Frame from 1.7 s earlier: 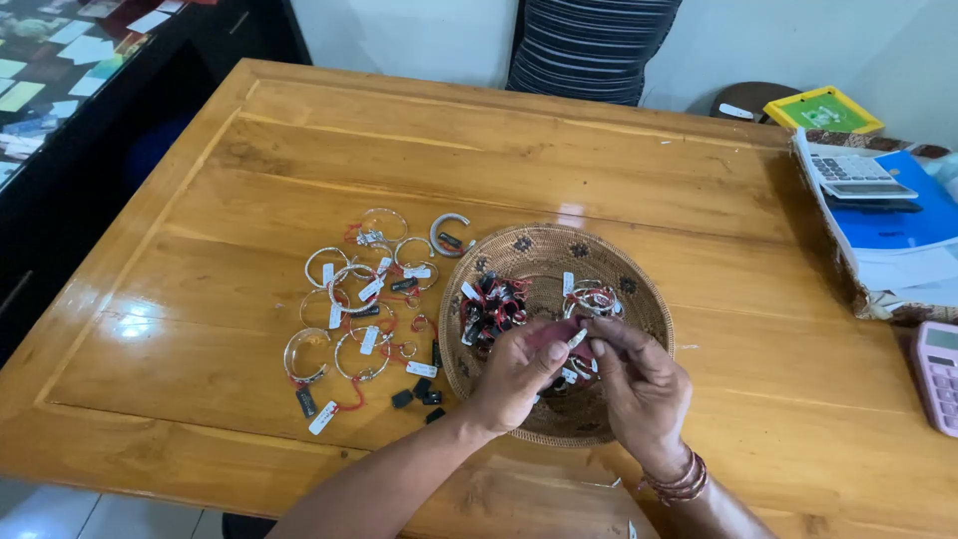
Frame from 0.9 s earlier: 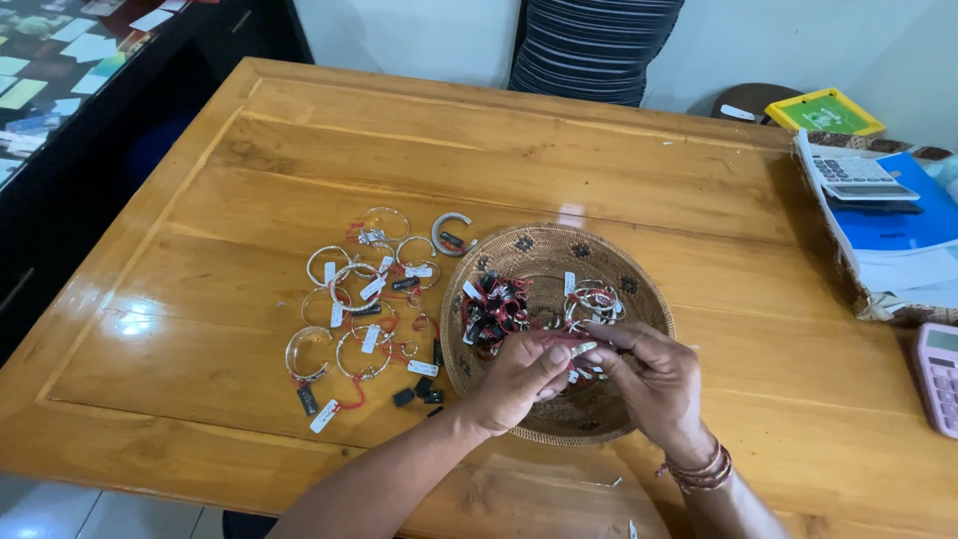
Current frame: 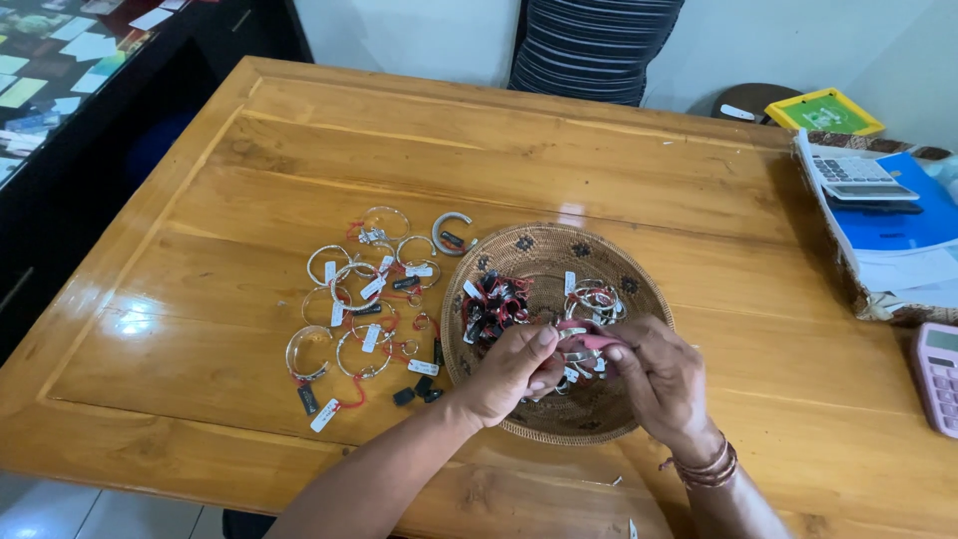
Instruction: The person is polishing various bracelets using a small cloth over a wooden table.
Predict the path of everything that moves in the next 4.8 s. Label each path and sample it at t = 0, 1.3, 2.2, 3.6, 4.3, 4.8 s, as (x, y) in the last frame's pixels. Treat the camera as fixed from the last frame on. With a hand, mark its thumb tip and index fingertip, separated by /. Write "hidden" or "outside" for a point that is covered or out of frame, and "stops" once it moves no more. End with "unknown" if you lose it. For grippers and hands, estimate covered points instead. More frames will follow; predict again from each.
pink polishing cloth: (587, 338) (596, 346) (586, 369) (547, 386) (547, 405) (568, 414)
silver bangle with flat band: (576, 343) (577, 352) (576, 353) (559, 357) (565, 367) (565, 379)
left hand: (550, 336)/(597, 353) (565, 343)/(571, 366) (564, 340)/(587, 323) (571, 352)/(574, 330) (560, 337)/(583, 339) (579, 384)/(599, 370)
right hand: (613, 349)/(599, 334) (613, 347)/(594, 382) (592, 353)/(571, 367) (572, 380)/(558, 383) (575, 387)/(555, 378) (576, 388)/(550, 386)

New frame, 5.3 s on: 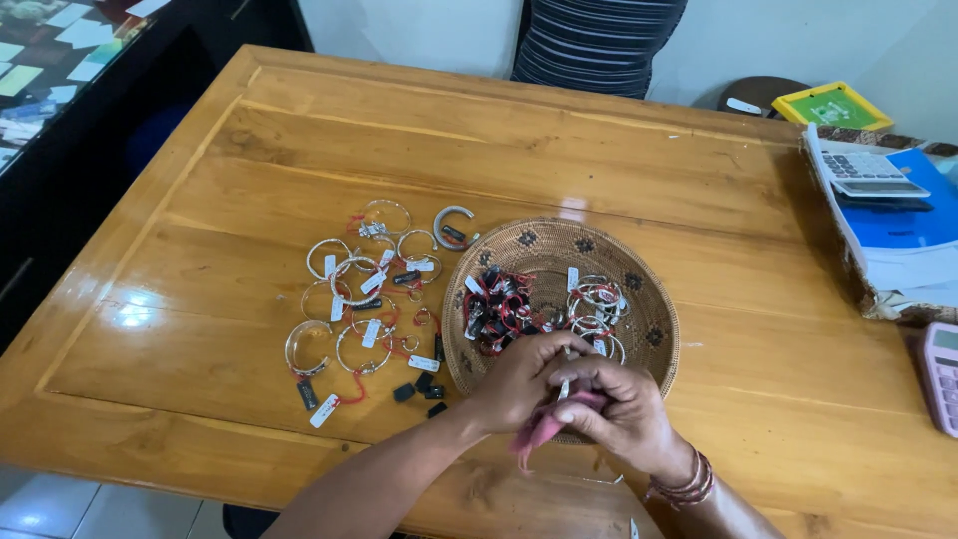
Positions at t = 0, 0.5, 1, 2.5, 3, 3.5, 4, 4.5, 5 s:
pink polishing cloth: (548, 422) (570, 410) (588, 371) (587, 348) (589, 370) (588, 374) (582, 366) (588, 348) (566, 333)
silver bangle with flat band: (564, 383) (570, 377) (577, 393) (582, 359) (574, 385) (575, 382) (573, 379) (542, 355) (554, 359)
left hand: (577, 362)/(597, 369) (574, 354)/(597, 367) (570, 376)/(570, 381) (565, 360)/(584, 324) (582, 386)/(572, 398) (589, 399)/(574, 416) (586, 381)/(570, 401) (573, 345)/(595, 322) (558, 346)/(592, 300)
right hand: (558, 414)/(554, 380) (580, 380)/(573, 404) (579, 365)/(585, 360) (589, 354)/(581, 333) (589, 374)/(579, 350) (596, 367)/(580, 352) (589, 365)/(570, 346) (618, 347)/(598, 320) (566, 335)/(566, 334)

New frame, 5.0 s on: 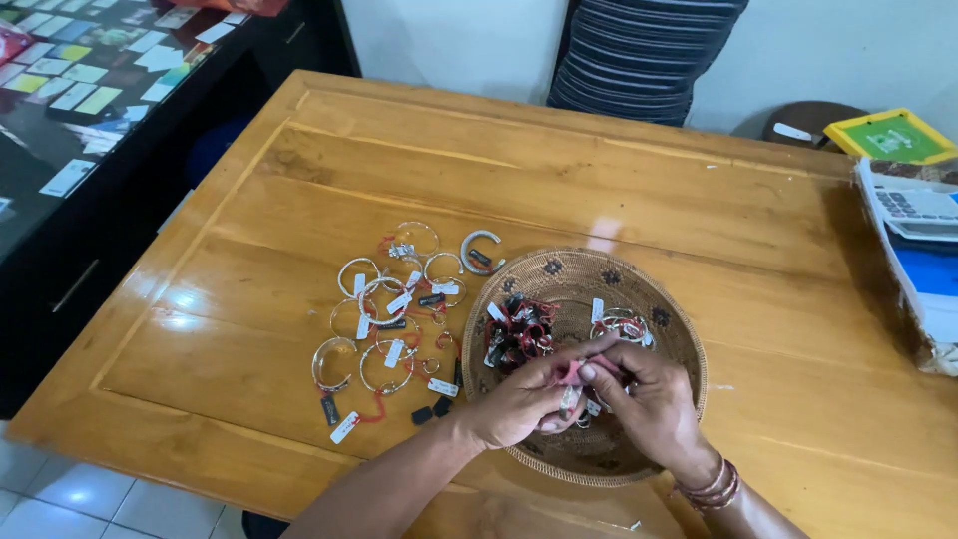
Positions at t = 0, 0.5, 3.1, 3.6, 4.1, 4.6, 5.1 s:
pink polishing cloth: (584, 370) (589, 376) (647, 351) (691, 386) (675, 374) (576, 398) (611, 396)
silver bangle with flat band: (572, 392) (578, 400) (439, 278) stops
thin beaded silver bangle: hidden hidden (611, 349) (634, 374) (613, 355) (596, 361) (592, 378)
right hand: (584, 372)/(585, 371) (589, 373)/(606, 387) (635, 356)/(664, 357) (669, 389)/(693, 399) (685, 390)/(676, 384) (585, 382)/(603, 377) (643, 361)/(635, 374)

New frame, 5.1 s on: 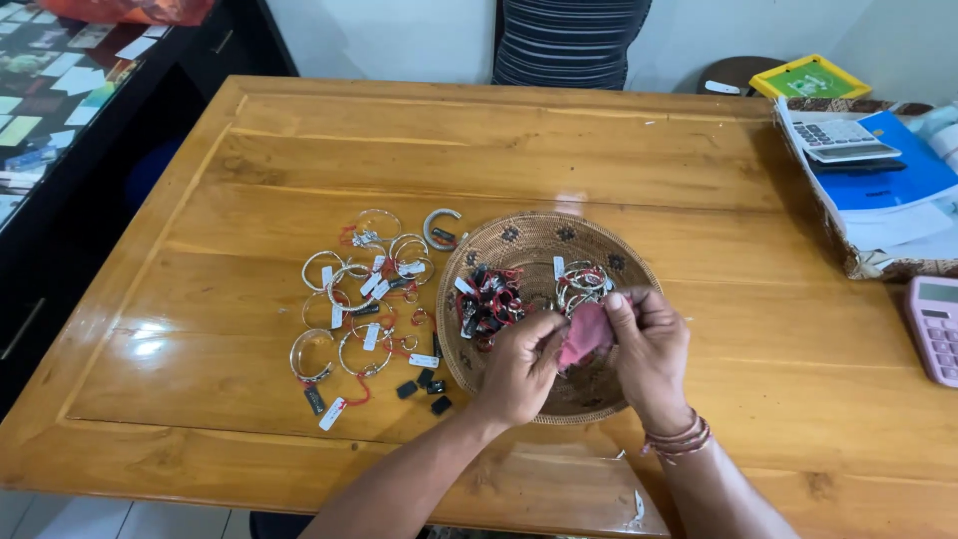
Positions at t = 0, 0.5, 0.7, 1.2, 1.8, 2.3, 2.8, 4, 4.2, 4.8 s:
pink polishing cloth: (585, 332) (570, 312) (571, 314) (598, 331) (590, 340) (577, 315) (600, 334) (598, 359) (586, 366) (588, 347)
thin beaded silver bangle: (566, 317) (564, 327) (556, 322) (547, 298) (558, 311) (545, 304) (555, 305) (585, 322) (584, 319) (582, 314)
left hand: (572, 328)/(577, 346) (569, 329)/(582, 335) (564, 325)/(577, 328) (546, 315)/(567, 311) (576, 331)/(576, 333) (562, 308)/(562, 331) (562, 328)/(579, 341) (594, 359)/(588, 381) (586, 352)/(586, 375) (586, 356)/(576, 374)
right hand: (609, 294)/(604, 309) (580, 317)/(585, 310) (575, 319)/(577, 314) (596, 316)/(590, 308) (603, 304)/(592, 320) (571, 343)/(568, 315) (613, 315)/(610, 309) (605, 308)/(593, 355) (594, 322)/(593, 354) (602, 312)/(608, 347)

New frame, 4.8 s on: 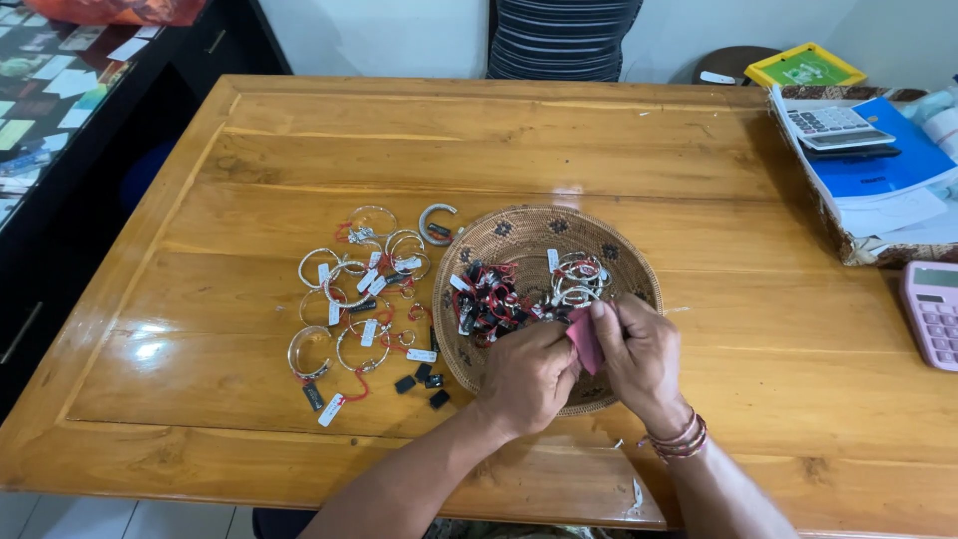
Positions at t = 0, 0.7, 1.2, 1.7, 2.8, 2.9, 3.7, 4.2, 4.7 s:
pink polishing cloth: (584, 340) (591, 347) (591, 364) (586, 362) (583, 345) (591, 340) (591, 344) (594, 369) (587, 350)
thin beaded silver bangle: (578, 307) (579, 311) (583, 313) (584, 314) (583, 308) (586, 304) (565, 319) (567, 333) (548, 325)
left hand: (582, 349)/(573, 367) (584, 349)/(582, 373) (584, 352)/(589, 380) (591, 359)/(593, 380) (568, 342)/(571, 341) (566, 338)/(570, 328) (571, 335)/(587, 340) (586, 355)/(588, 347) (570, 334)/(572, 340)
right hand: (597, 305)/(604, 339) (604, 311)/(593, 354) (595, 323)/(576, 331) (606, 316)/(583, 327) (601, 314)/(590, 323) (610, 309)/(593, 323) (614, 315)/(598, 336) (600, 322)/(581, 359) (587, 343)/(577, 336)

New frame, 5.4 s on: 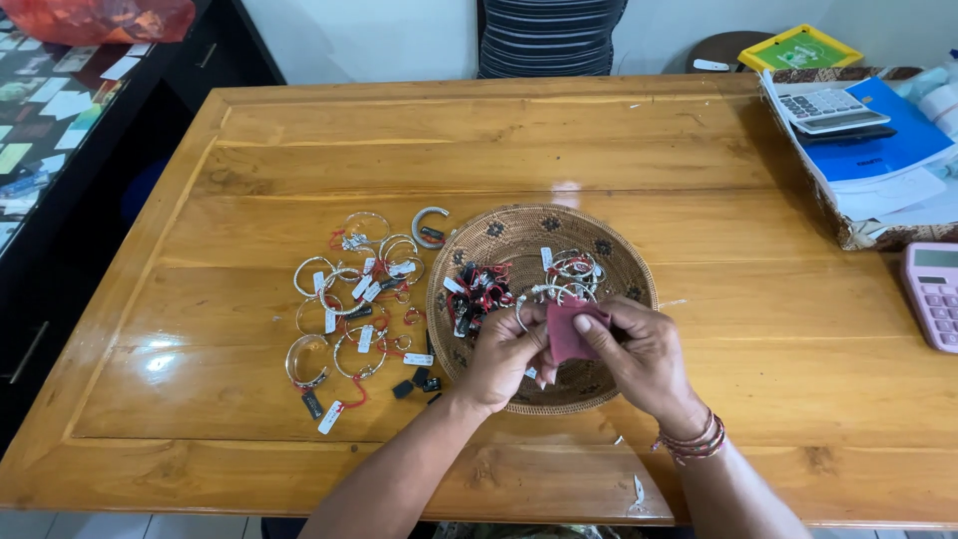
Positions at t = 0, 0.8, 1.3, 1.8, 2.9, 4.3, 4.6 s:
pink polishing cloth: (572, 329) (570, 337) (577, 337) (576, 330) (542, 372) (547, 380) (542, 384)
thin beaded silver bangle: (539, 310) (538, 312) (555, 323) (558, 315) (545, 332) (544, 337) (536, 338)
left hand: (555, 324)/(562, 337) (558, 327)/(561, 338) (577, 353)/(576, 362) (558, 327)/(568, 338) (577, 364)/(567, 324) (563, 350)/(571, 324) (566, 344)/(566, 315)
right hand: (581, 317)/(578, 326) (579, 318)/(569, 321) (589, 320)/(582, 343) (573, 323)/(562, 361) (548, 357)/(547, 371) (559, 365)/(564, 398) (552, 374)/(555, 394)

